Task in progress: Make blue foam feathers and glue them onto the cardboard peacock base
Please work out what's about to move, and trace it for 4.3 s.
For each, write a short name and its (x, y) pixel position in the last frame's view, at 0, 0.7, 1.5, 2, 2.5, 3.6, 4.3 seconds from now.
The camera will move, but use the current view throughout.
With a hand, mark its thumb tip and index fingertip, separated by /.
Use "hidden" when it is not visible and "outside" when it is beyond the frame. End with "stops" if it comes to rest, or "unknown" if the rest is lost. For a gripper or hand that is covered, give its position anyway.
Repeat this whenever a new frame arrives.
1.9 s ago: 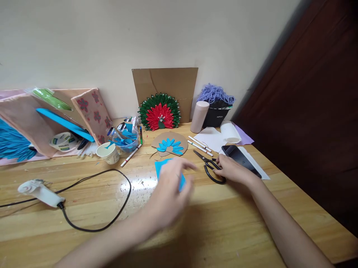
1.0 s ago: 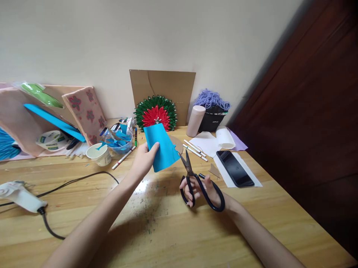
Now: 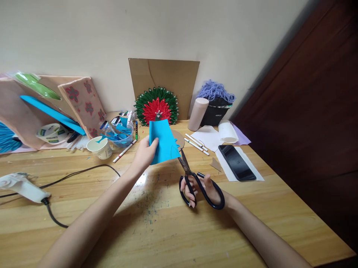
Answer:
black scissors: (191, 179) (191, 178) (190, 178) (190, 181) (190, 182) (185, 201) (188, 181)
blue foam sheet: (164, 141) (165, 144) (165, 145) (166, 145) (167, 147) (166, 167) (180, 159)
left hand: (160, 138)/(160, 142) (161, 140)/(159, 145) (164, 141)/(161, 147) (164, 141)/(162, 146) (166, 143)/(163, 148) (168, 163)/(168, 151) (171, 150)/(169, 158)
right hand: (209, 174)/(184, 190) (204, 177)/(186, 189) (204, 178)/(186, 191) (196, 182)/(187, 190) (198, 182)/(185, 192) (196, 207)/(192, 213) (198, 182)/(185, 192)

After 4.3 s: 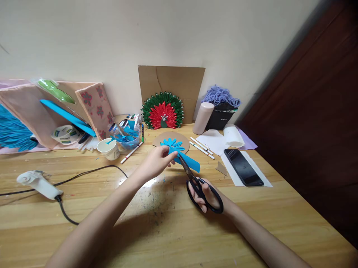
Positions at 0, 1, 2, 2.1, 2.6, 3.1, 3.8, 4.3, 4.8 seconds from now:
black scissors: (195, 183) (195, 183) (195, 184) (196, 184) (197, 180) (207, 171) (209, 168) (208, 163) (208, 163)
blue foam sheet: (187, 162) (189, 166) (186, 169) (186, 169) (183, 174) (189, 179) (186, 174) stops
small blue foam feather piece: hidden hidden hidden hidden hidden hidden (183, 168) (195, 164) (192, 173)
left hand: (179, 152)/(176, 160) (178, 151)/(177, 162) (182, 157)/(181, 169) (182, 157)/(180, 169) (184, 155)/(180, 169) (195, 167)/(191, 177) (190, 168)/(190, 169) (192, 170)/(193, 165) (195, 174)/(192, 178)
right hand: (205, 185)/(191, 195) (209, 186)/(191, 195) (206, 188)/(191, 194) (203, 188)/(190, 193) (207, 182)/(192, 190) (196, 173)/(198, 181) (207, 169)/(211, 170) (193, 168)/(194, 170) (195, 175)/(194, 173)

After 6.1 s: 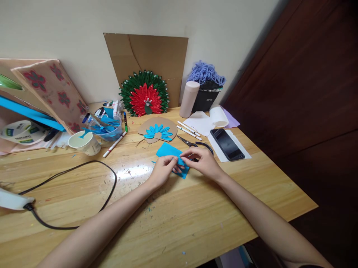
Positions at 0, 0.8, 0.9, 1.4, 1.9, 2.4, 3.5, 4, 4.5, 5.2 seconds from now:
left hand: (180, 157)/(183, 166) (175, 154)/(183, 167) (175, 153)/(184, 168) (180, 155)/(182, 163) (183, 159)/(180, 162) (180, 159)/(179, 162) (179, 159)/(179, 158) (179, 157)/(181, 157) (180, 158)/(180, 161) (178, 156)/(179, 162)
right hand: (183, 160)/(180, 158) (186, 157)/(186, 157) (185, 160)/(185, 160) (183, 158)/(183, 157) (182, 159)/(184, 158) (182, 160)/(188, 155) (185, 157)/(183, 158) (185, 156)/(184, 158) (185, 158)/(183, 160) (182, 160)/(181, 164)

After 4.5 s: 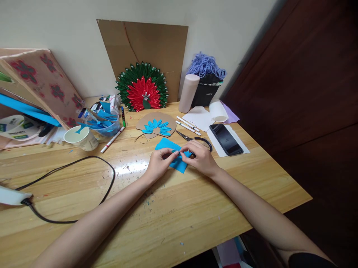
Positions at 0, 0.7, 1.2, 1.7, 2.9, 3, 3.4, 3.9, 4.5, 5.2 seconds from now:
left hand: (179, 153)/(179, 156) (177, 151)/(178, 157) (177, 152)/(179, 155) (172, 146)/(176, 155) (178, 152)/(178, 157) (178, 151)/(178, 157) (182, 154)/(180, 158) (181, 159)/(178, 161) (178, 153)/(175, 158) (179, 154)/(174, 160)
right hand: (183, 152)/(182, 155) (181, 155)/(180, 159) (178, 153)/(181, 152) (181, 150)/(182, 152) (180, 155)/(182, 151) (180, 154)/(182, 151) (181, 152)/(184, 149) (182, 152)/(191, 147) (183, 148)/(183, 146) (183, 149)/(183, 151)

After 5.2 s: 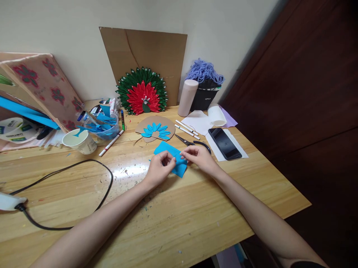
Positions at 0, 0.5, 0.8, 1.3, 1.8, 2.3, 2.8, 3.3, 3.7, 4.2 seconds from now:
left hand: (177, 158)/(173, 164) (178, 158)/(174, 165) (171, 152)/(176, 155) (178, 159)/(178, 166) (176, 158)/(177, 166) (179, 158)/(177, 163) (178, 159)/(176, 162) (178, 160)/(176, 165) (175, 157)/(176, 165) (176, 155)/(175, 162)
right hand: (181, 153)/(181, 155) (183, 160)/(177, 159) (183, 157)/(181, 157) (181, 159)/(180, 161) (180, 160)/(178, 160) (180, 158)/(179, 158) (181, 159)/(179, 160) (181, 161)/(183, 166) (181, 160)/(182, 166) (178, 159)/(180, 160)

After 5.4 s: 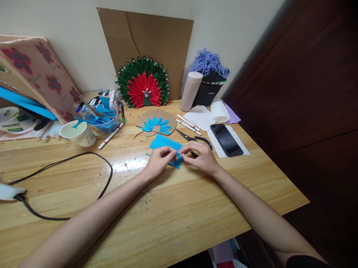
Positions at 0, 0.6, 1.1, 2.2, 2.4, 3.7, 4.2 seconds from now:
small blue foam feather piece: (178, 153) (180, 154) (179, 155) (177, 150) (177, 151) (178, 153) (166, 155)
left hand: (178, 151)/(178, 157) (180, 154)/(181, 158) (179, 158)/(177, 162) (177, 148)/(175, 153) (178, 150)/(177, 154) (176, 149)/(175, 153) (163, 148)/(163, 157)
right hand: (182, 156)/(180, 155) (180, 156)/(183, 153) (179, 157)/(183, 151) (181, 151)/(182, 148) (180, 150)/(179, 151) (179, 151)/(180, 153) (166, 159)/(170, 151)

